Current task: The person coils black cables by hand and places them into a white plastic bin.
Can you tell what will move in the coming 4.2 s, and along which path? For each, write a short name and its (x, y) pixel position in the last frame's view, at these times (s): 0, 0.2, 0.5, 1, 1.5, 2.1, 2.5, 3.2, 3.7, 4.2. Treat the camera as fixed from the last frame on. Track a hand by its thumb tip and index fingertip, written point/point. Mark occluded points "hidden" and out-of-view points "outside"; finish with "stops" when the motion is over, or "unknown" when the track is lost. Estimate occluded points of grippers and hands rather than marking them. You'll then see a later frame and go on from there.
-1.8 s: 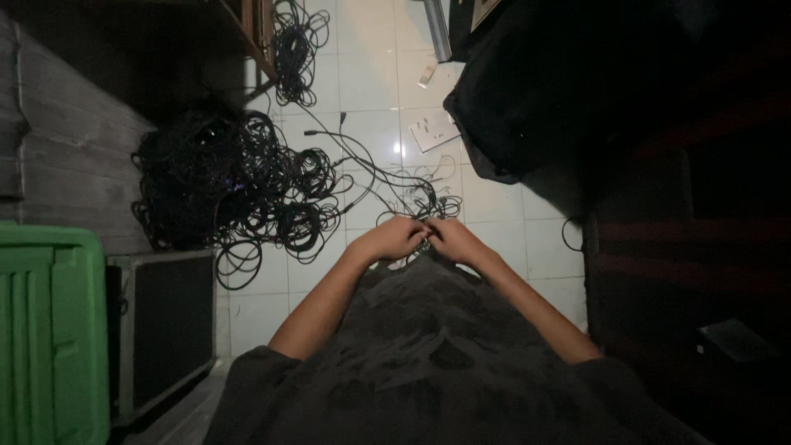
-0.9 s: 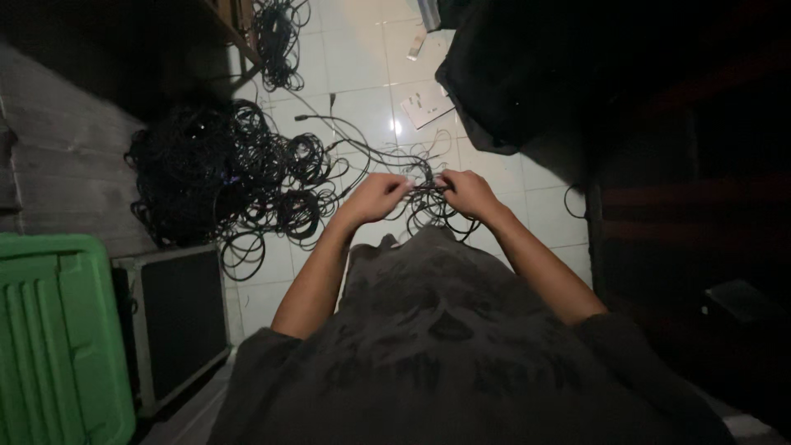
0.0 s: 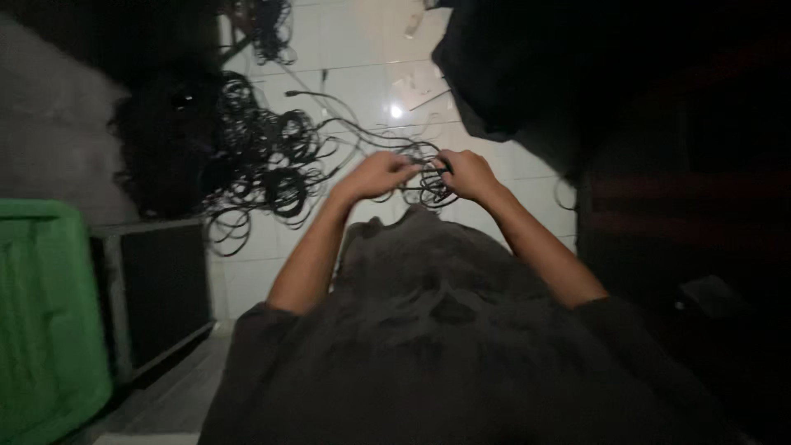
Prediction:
black cable: (428, 171) (434, 171) (444, 184) (449, 192) (453, 199) (453, 188) (452, 186) (449, 189) (454, 196) (455, 196)
left hand: (418, 170)/(408, 177) (412, 172)/(399, 181) (445, 183)/(441, 183) (452, 195)/(438, 204) (464, 201)/(456, 199) (458, 192)/(449, 194) (453, 193)/(443, 198) (429, 195)/(416, 203) (453, 202)/(442, 212) (452, 200)/(445, 199)
right hand: (442, 175)/(439, 165) (452, 173)/(450, 166) (445, 180)/(442, 174) (454, 196)/(452, 188) (457, 204)/(446, 191) (462, 185)/(459, 178) (453, 186)/(453, 182) (470, 178)/(471, 179) (467, 195)/(463, 188) (461, 196)/(457, 189)

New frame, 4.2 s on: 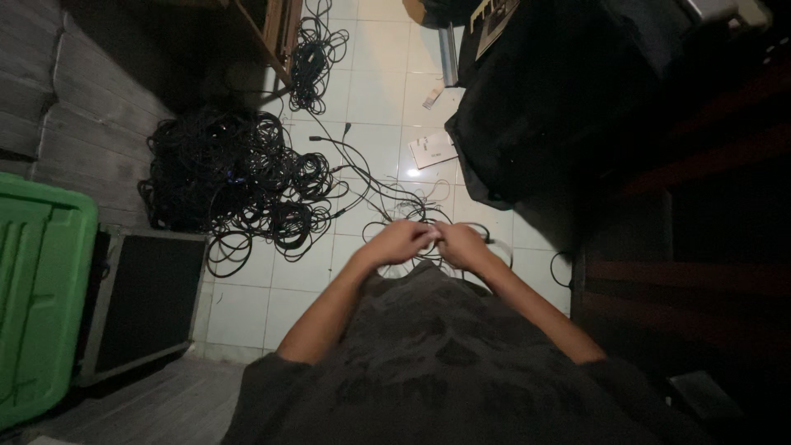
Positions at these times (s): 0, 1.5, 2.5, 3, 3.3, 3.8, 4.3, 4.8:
black cable: (436, 237) (417, 226) (433, 247) (403, 237) (398, 226) (389, 218) (375, 212) (379, 204)
left hand: (431, 239)/(426, 239) (374, 208)/(367, 218) (442, 241)/(440, 266) (397, 192)/(397, 211) (382, 183)/(415, 224) (365, 177)/(406, 220) (346, 179)/(390, 211) (357, 170)/(389, 197)
right hand: (443, 239)/(441, 233) (457, 218)/(460, 215) (426, 205)/(442, 189) (407, 251)/(408, 251) (419, 243)/(419, 248) (411, 237)/(415, 242) (403, 253)/(406, 249) (401, 257)/(400, 248)

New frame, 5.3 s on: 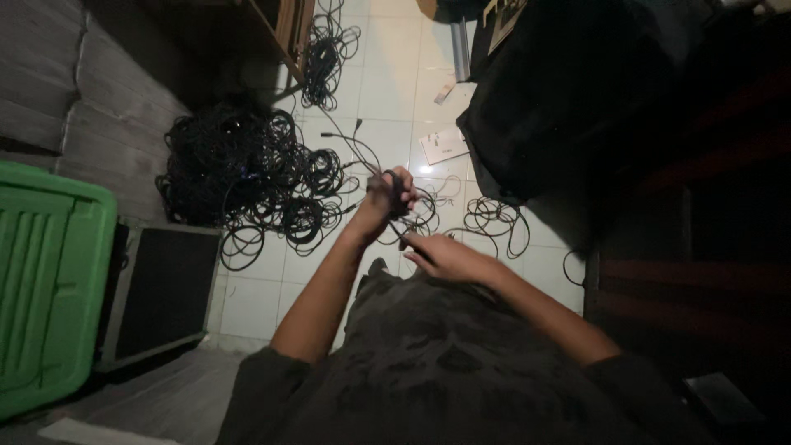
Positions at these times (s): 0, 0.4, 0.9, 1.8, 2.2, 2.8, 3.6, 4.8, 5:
black cable: (392, 195) (389, 230) (394, 249) (384, 223) (401, 244) (371, 199) (402, 239) (379, 224) (397, 240)
left hand: (381, 177)/(409, 206) (362, 185)/(400, 230) (425, 244)/(406, 270) (417, 214)/(394, 249) (409, 242)/(414, 261) (399, 188)/(391, 195) (415, 250)/(408, 262) (390, 199)/(385, 230) (420, 246)/(411, 261)
right hand: (410, 254)/(411, 252) (415, 233)/(416, 237) (433, 237)/(428, 219) (433, 234)/(426, 224) (425, 205)/(415, 192) (422, 236)/(426, 229) (431, 223)/(430, 223) (493, 167)/(489, 162) (478, 164)/(474, 159)

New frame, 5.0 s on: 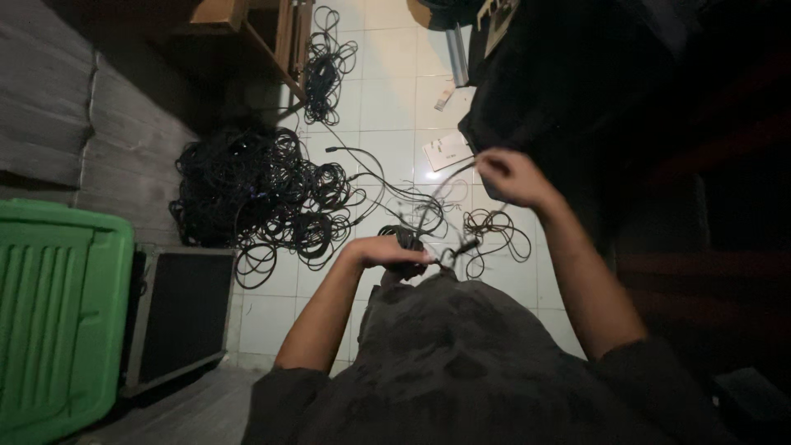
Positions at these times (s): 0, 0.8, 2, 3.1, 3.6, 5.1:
black cable: (403, 248) (371, 216) (375, 206) (339, 223) (333, 220) (347, 182)
left hand: (426, 253)/(419, 268) (402, 220)/(393, 223) (404, 210)/(407, 210) (367, 219)/(362, 222) (360, 223)/(356, 227) (325, 157)/(337, 145)
right hand: (480, 168)/(476, 164) (438, 218)/(435, 223) (447, 204)/(438, 209) (465, 229)/(463, 232) (452, 237)/(450, 243) (428, 214)/(427, 216)

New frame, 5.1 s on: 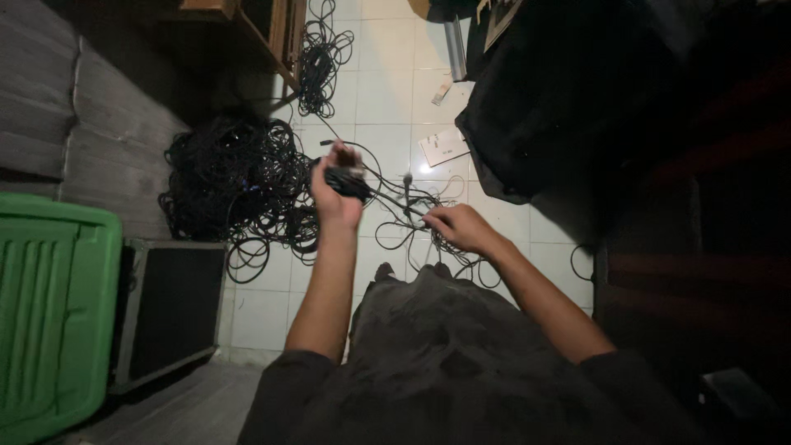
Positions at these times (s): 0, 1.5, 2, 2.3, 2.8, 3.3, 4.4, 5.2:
black cable: (347, 184) (365, 190) (365, 190) (367, 176) (400, 204) (394, 201) (384, 198) (390, 236)
left hand: (324, 159)/(338, 146) (365, 171)/(379, 159) (357, 158)/(379, 144) (357, 137)/(366, 135) (390, 169)/(411, 204) (420, 189)/(419, 215) (408, 181)/(411, 204) (404, 193)/(407, 242)
right hand: (429, 218)/(428, 219) (467, 215)/(461, 213) (460, 207)/(458, 204) (426, 242)/(423, 237) (415, 238)/(417, 239) (428, 257)/(422, 251) (429, 232)/(430, 232) (434, 222)/(432, 220)

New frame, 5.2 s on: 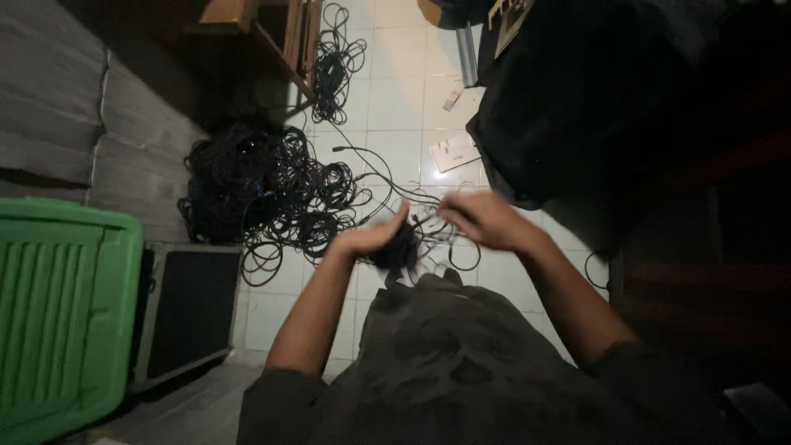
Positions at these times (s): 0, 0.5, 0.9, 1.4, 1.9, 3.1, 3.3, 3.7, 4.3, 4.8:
black cable: (395, 245) (381, 215) (376, 224) (313, 129) (289, 120) outside outside outside outside outside
left hand: (409, 202)/(412, 251) (349, 181)/(394, 200) (397, 195)/(393, 241) (313, 103)/(330, 131) (263, 83)/(283, 117) outside outside outside outside outside
right hand: (439, 231)/(437, 229) (415, 249)/(417, 246) (420, 226)/(406, 222) (371, 202)/(367, 188) (355, 136)/(349, 128) outside outside outside outside outside

